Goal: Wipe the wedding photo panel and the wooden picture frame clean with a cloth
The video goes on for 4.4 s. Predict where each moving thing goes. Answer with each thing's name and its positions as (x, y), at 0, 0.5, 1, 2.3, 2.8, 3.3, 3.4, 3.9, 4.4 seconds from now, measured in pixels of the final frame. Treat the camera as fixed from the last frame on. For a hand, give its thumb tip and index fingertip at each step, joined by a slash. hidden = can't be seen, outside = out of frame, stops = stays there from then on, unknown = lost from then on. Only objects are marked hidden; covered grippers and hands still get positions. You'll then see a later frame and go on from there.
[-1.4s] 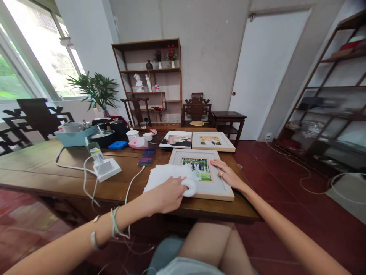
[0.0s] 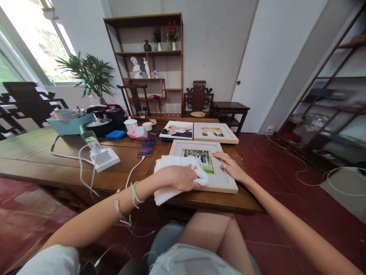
white cloth: (178, 173) (198, 168) (174, 164) (174, 168) (176, 141) (172, 160) (173, 169) (175, 149) (177, 154)
left hand: (203, 187)/(195, 186) (216, 187)/(211, 183) (187, 164)/(181, 167) (183, 185)/(185, 184) (186, 153)/(187, 150) (185, 173)/(184, 173) (188, 185)/(186, 184) (189, 159)/(189, 158) (189, 165)/(188, 166)

